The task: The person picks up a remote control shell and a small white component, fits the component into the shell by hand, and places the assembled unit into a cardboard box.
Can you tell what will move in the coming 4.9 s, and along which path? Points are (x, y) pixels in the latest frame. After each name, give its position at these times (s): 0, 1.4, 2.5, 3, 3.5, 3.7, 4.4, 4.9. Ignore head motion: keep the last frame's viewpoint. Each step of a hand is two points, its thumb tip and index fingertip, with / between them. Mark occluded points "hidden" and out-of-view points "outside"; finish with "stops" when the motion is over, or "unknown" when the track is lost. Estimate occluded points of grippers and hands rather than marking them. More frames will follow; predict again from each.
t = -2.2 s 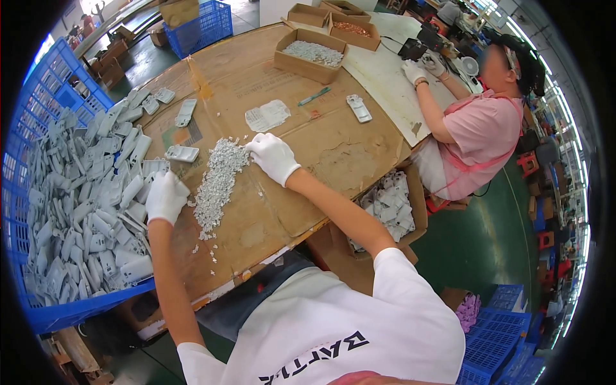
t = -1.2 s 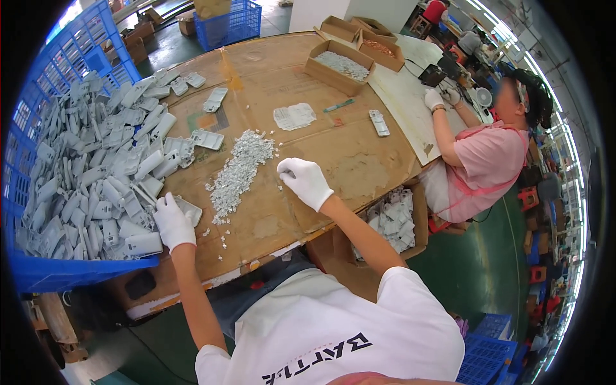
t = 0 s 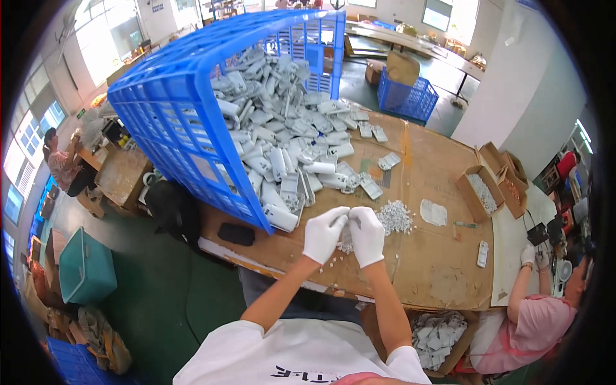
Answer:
white remote control shell: (346, 227) (390, 249) (375, 250) (365, 245) (365, 242) (367, 240) (369, 244) (379, 245)
left hand: (344, 218)/(345, 210) (375, 244)/(376, 237) (363, 260)/(375, 239) (357, 255)/(366, 235) (358, 256)/(367, 235) (358, 257)/(367, 235) (357, 260)/(366, 237) (364, 256)/(373, 233)
right hand: (352, 219)/(353, 214) (381, 253)/(389, 242) (373, 260)/(375, 246) (365, 249)/(361, 241) (367, 249)/(360, 244) (367, 247)/(363, 241) (363, 249)/(360, 243) (376, 265)/(394, 243)

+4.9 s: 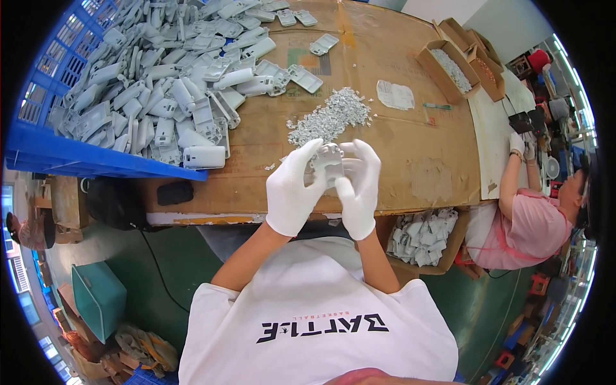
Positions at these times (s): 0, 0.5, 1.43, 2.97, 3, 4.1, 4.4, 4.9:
white remote control shell: (328, 164) (442, 134) (470, 143) stops
white remote control shell: (305, 79) (305, 79) (305, 79) (281, 124) (288, 130) (268, 130) (270, 130) (291, 128)
left hand: (318, 173)/(320, 143) (338, 165)/(337, 138) (312, 201)/(317, 194) (287, 126)/(276, 93) (286, 138)/(278, 102) (272, 128)/(265, 116) (272, 130)/(265, 116) (292, 129)/(283, 104)
right hand: (336, 180)/(352, 149) (436, 143)/(443, 145) (383, 145)/(358, 147) (334, 147)/(331, 145) (336, 150)/(333, 148) (338, 148)/(341, 145) (339, 144)/(340, 143) (340, 129)/(340, 129)

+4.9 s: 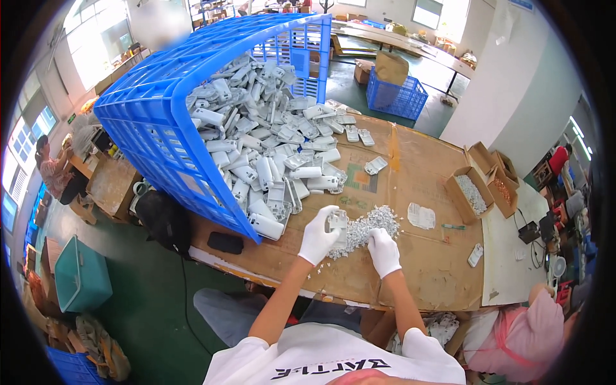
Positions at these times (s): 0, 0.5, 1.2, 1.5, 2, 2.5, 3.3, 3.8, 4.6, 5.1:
white remote control shell: (338, 227) (347, 243) (340, 210) (344, 225) (335, 270) (319, 274) (335, 262) (356, 276) (365, 268) (364, 279)
left hand: (337, 229)/(335, 207) (347, 242)/(347, 225) (336, 210)/(337, 193) (345, 228)/(344, 213) (337, 268)/(338, 256) (324, 271)/(325, 265) (329, 252)/(329, 248) (345, 270)/(348, 261) (359, 259)/(361, 256) (357, 274)/(360, 269)
right hand: (371, 238)/(371, 237) (350, 240)/(352, 237) (359, 225)/(361, 221) (351, 224)/(352, 221) (342, 265)/(343, 261) (330, 272)/(331, 269) (339, 271)/(344, 256) (357, 279)/(358, 271) (361, 279)/(376, 266) (354, 289)/(363, 283)

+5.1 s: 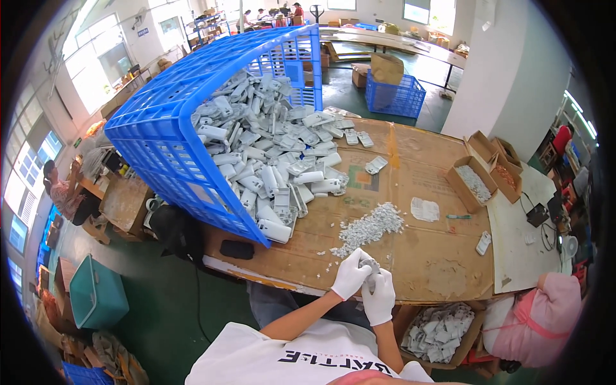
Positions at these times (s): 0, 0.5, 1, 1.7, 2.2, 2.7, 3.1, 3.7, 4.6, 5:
white remote control shell: (371, 271) (373, 259) (374, 269) (484, 240) (490, 243) stops
left hand: (365, 268)/(368, 263) (369, 267)/(372, 251) (366, 277)/(372, 254) (282, 229)/(280, 212) (284, 223)/(286, 213) (298, 216)/(298, 218) (302, 219)/(302, 221) (326, 233)/(323, 234) (338, 222)/(335, 217) (339, 200)/(331, 191)
right hand: (364, 283)/(372, 276) (363, 277)/(371, 272) (362, 283)/(371, 267) (484, 238)/(485, 240) (462, 236)/(473, 224) (363, 253)/(363, 248) (359, 253)/(359, 251) (363, 249)/(364, 249) (371, 239)/(371, 239) (373, 234)/(370, 230)

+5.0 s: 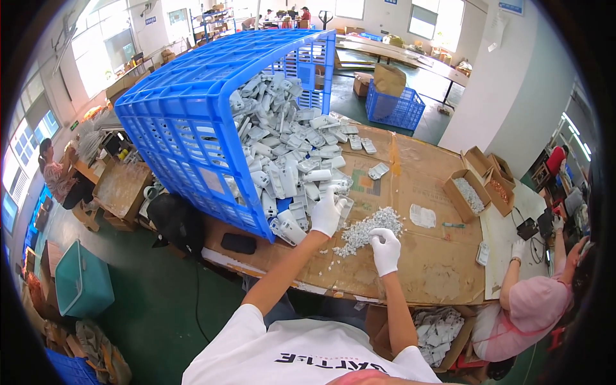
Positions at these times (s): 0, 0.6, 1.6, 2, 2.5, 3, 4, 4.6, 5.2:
white remote control shell: (342, 209) (349, 240) (350, 246) (358, 247) (357, 251) (355, 250) (358, 253) (364, 261) (374, 259)
left hand: (344, 202)/(337, 193) (345, 231)/(349, 218) (353, 248)/(350, 234) (355, 251)/(356, 239) (356, 254)/(357, 242) (352, 249)/(352, 244) (353, 250)/(353, 246) (356, 258)/(357, 252) (369, 265)/(376, 249)
right hand: (375, 238)/(372, 234) (363, 241)/(363, 236) (358, 242)/(359, 237) (360, 245)/(360, 240) (360, 247)/(358, 244) (358, 249)/(359, 243) (362, 260)/(363, 251) (367, 266)/(368, 256) (375, 258)/(376, 246)

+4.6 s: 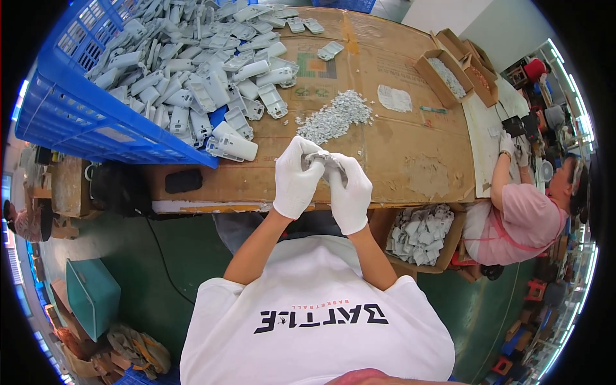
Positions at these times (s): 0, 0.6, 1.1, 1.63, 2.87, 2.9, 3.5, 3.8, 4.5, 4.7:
white remote control shell: (327, 164) (340, 159) (352, 159) (363, 156) (460, 142) stops
white remote control shell: (272, 101) (272, 101) (272, 101) (272, 101) (291, 100) (297, 102) (320, 131) (318, 130) (321, 132) (323, 135)
left hand: (317, 161)/(317, 155) (336, 168)/(340, 147) (345, 165)/(351, 144) (360, 156)/(363, 138) (284, 100)/(284, 78) (289, 104)/(288, 77) (317, 132)/(315, 106) (321, 128)/(315, 106) (317, 133)/(316, 111) (320, 135)/(320, 113)
right hand: (333, 169)/(332, 158) (341, 159)/(339, 143) (348, 157)/(348, 149) (363, 171)/(378, 158) (368, 102)/(369, 102) (369, 101)/(370, 101) (325, 117)/(325, 112) (324, 120)/(325, 115) (323, 125)/(323, 114) (326, 125)/(323, 116)

